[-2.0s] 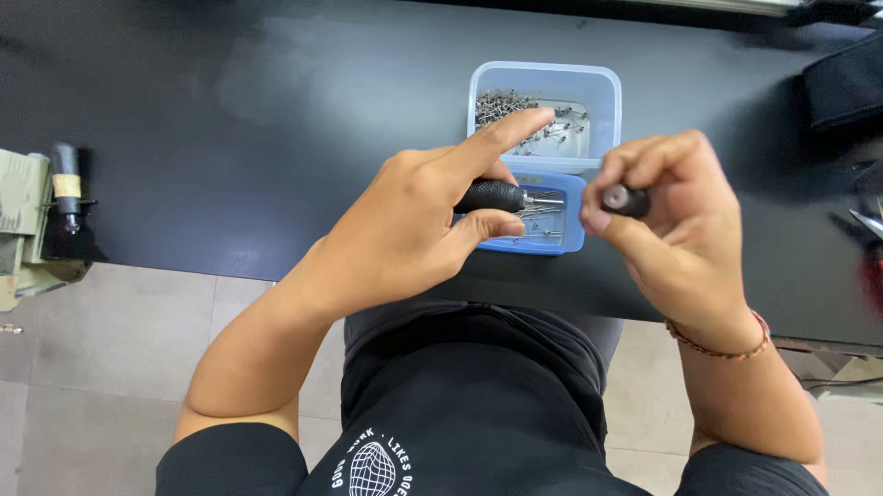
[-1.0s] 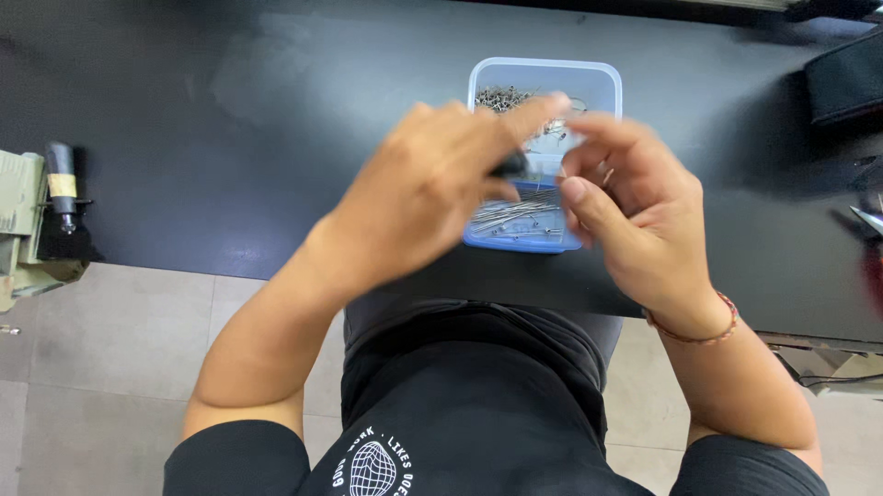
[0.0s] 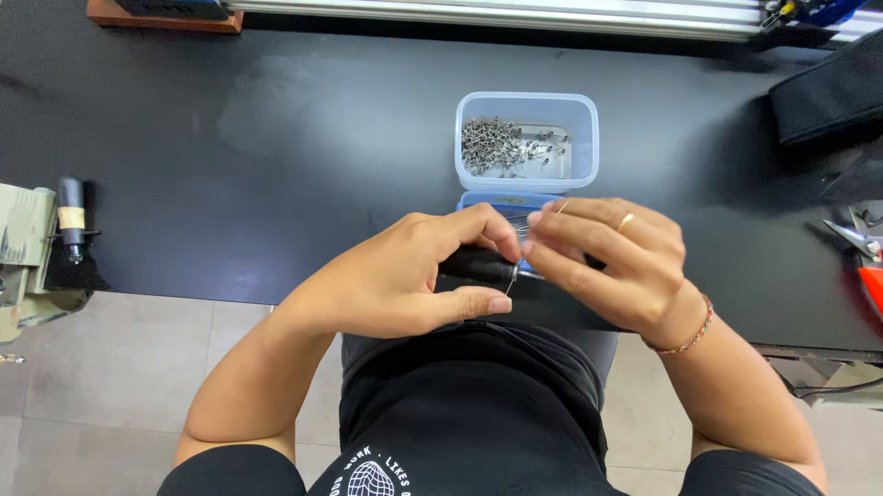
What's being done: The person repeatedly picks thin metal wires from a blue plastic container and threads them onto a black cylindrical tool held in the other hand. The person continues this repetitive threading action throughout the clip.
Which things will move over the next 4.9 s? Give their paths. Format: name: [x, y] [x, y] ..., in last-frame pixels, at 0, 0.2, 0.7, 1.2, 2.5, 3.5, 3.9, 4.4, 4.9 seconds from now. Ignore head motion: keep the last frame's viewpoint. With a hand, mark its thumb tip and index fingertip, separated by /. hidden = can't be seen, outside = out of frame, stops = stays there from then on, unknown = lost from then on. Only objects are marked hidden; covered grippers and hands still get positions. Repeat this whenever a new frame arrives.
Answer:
black-handled tool with thin metal rod: [480, 265] [487, 262] [498, 225] [487, 225] [499, 227] [509, 229] [483, 218] [478, 224] [499, 234]
short black winding knob with metal end: [593, 260] [597, 247] [590, 235] [552, 225] [551, 226] [555, 229] [551, 230] [593, 227] [586, 243]
thin metal wire: [530, 247] [521, 263] [507, 222] [497, 210] [520, 212] [521, 228] [520, 237] [510, 226] [520, 233]
left hand: [505, 303]/[511, 261] [508, 290]/[523, 262] [493, 238]/[514, 211] [476, 225]/[495, 209] [513, 218]/[521, 158] [496, 216]/[533, 187] [472, 219]/[528, 205] [502, 247]/[512, 139] [498, 250]/[530, 177]
right hand: [539, 248]/[531, 250] [551, 242]/[532, 243] [580, 262]/[569, 237] [559, 247]/[567, 217] [551, 250]/[567, 206] [549, 247]/[567, 208] [560, 234]/[562, 193] [566, 242]/[607, 216] [542, 237]/[530, 237]

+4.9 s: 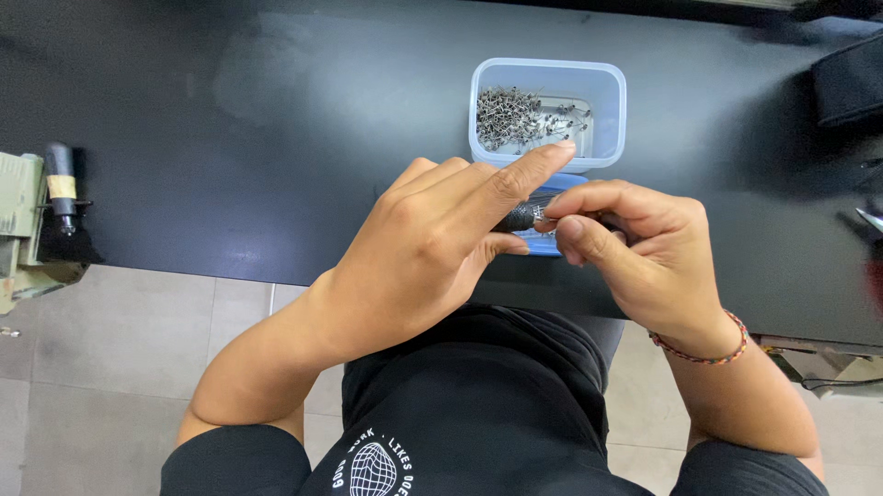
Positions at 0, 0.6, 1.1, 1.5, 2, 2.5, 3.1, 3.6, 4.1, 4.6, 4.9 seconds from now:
black-handled tool with thin metal rod: [517, 218] [475, 127] [460, 184] [472, 195] [470, 213] [489, 271] [515, 224] [515, 210] [515, 209] [485, 196] [499, 202]
short black winding knob with metal end: [611, 229] [643, 194] hidden hidden hidden hidden [618, 229] [582, 210] [571, 211] [564, 208] [581, 217]
thin metal wire: hidden hidden hidden hidden hidden [541, 256] [531, 197] [528, 189] [543, 257] [529, 218] [541, 249]
left hand: [515, 234]/[558, 155] [454, 134]/[505, 73] [469, 203]/[492, 137] [462, 209]/[519, 154] [478, 239]/[519, 180] [509, 307]/[519, 266] [507, 236]/[530, 212] [508, 207]/[523, 195] [522, 215]/[529, 196] [482, 194]/[539, 186] [488, 198]/[564, 192]
right hand: [562, 221]/[550, 221] [580, 161]/[596, 147] [547, 203]/[561, 215] [559, 216]/[552, 222] [554, 202]/[559, 203] [549, 256]/[541, 260] [601, 237]/[600, 218] [603, 229]/[597, 199] [600, 244]/[573, 200] [580, 260]/[600, 169] [613, 167]/[601, 272]

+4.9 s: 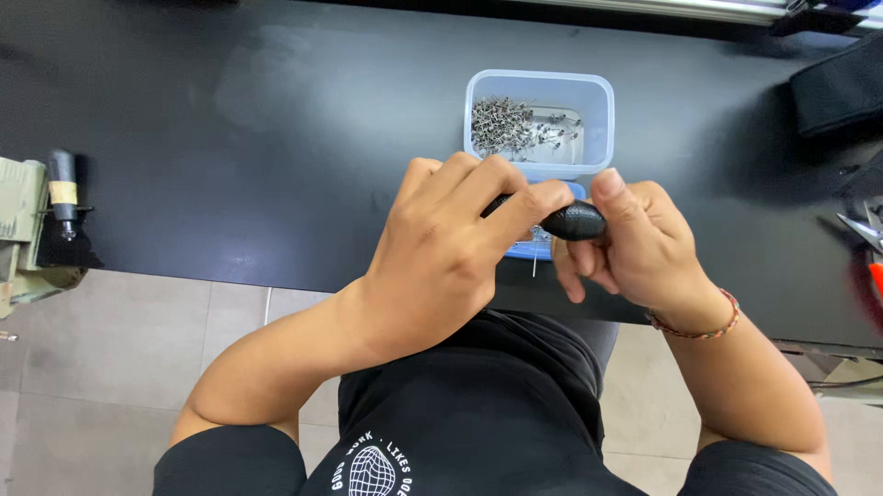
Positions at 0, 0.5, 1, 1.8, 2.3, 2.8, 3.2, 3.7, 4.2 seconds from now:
black-handled tool with thin metal rod: [495, 205] [492, 207] [530, 217] [431, 118] [447, 174] [458, 230] [492, 264] [508, 243] [521, 232]
short black winding knob with metal end: [574, 220] [578, 225] [577, 217] [609, 168] hidden hidden hidden [629, 229] [586, 235]
thin metal wire: [535, 251] [539, 235] [541, 219] hidden hidden hidden hidden hidden hidden
thin metal wire: hidden hidden hidden hidden hidden hidden [549, 242] [541, 215] [532, 184]
left hand: [485, 202]/[557, 195] [509, 204]/[561, 197] [514, 202]/[567, 191] [414, 128]/[449, 54] [465, 196]/[477, 118] [471, 254]/[506, 206] [515, 297]/[517, 262] [523, 262]/[541, 232] [498, 206]/[528, 213]
right hand: [603, 172]/[593, 274] [609, 178]/[595, 272] [607, 170]/[591, 270] [586, 175]/[618, 155] [514, 228]/[541, 216] [549, 196]/[556, 196] [554, 250]/[545, 254] [569, 217]/[586, 172] [594, 265]/[602, 230]

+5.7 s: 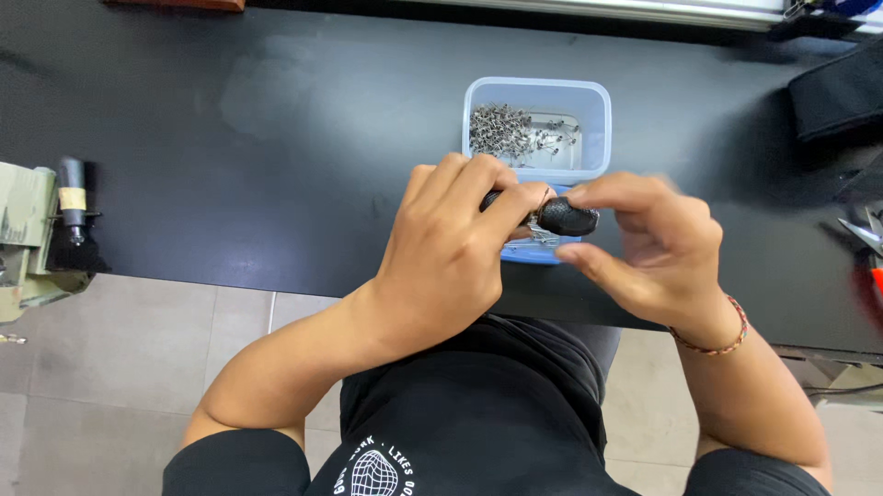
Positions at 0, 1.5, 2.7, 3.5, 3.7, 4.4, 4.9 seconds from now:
black-handled tool with thin metal rod: [493, 201] [493, 207] [509, 220] [471, 189] [473, 214] [461, 240] [451, 233]
short black winding knob with metal end: [567, 216] [574, 214] [556, 220] [605, 205] [617, 187] hidden hidden
thin metal wire: [538, 218] [523, 200] [527, 220] hidden hidden hidden hidden
left hand: [518, 207]/[542, 193] [504, 230]/[517, 173] [507, 226]/[541, 199] [451, 188]/[497, 200] [458, 207]/[475, 232] [434, 247]/[496, 217] [475, 259]/[463, 230]
right hand: [564, 256]/[584, 198] [552, 240]/[573, 196] [568, 240]/[577, 213] [593, 217]/[620, 203] [602, 219]/[633, 174] [539, 205]/[552, 219] [541, 207]/[544, 209]

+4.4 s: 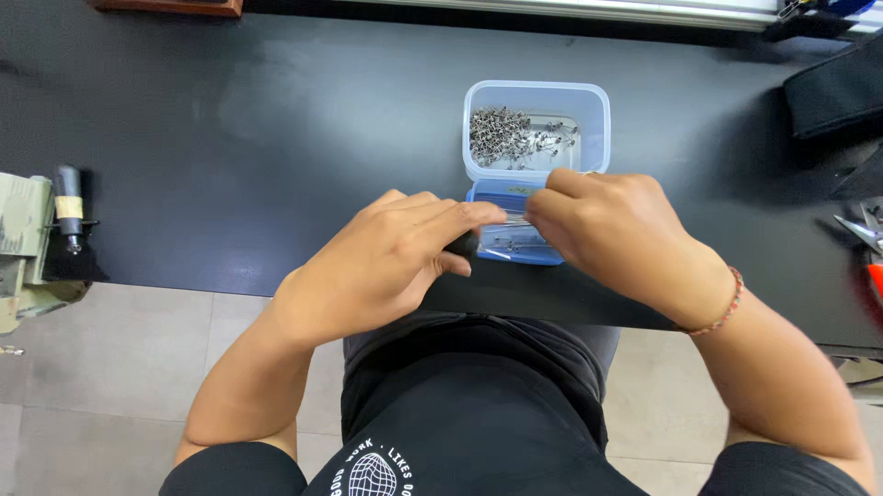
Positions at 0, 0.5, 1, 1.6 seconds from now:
black-handled tool with thin metal rod: [464, 244] [453, 237] [493, 261] [515, 241]
thin metal wire: hidden [521, 211] [527, 260] [533, 213]
left hand: [436, 251]/[499, 220] [478, 263]/[465, 233] [513, 303]/[515, 259] [520, 254]/[536, 230]
right hand: [540, 207]/[553, 221] [543, 210]/[546, 211] [553, 235]/[546, 250] [553, 229]/[565, 206]

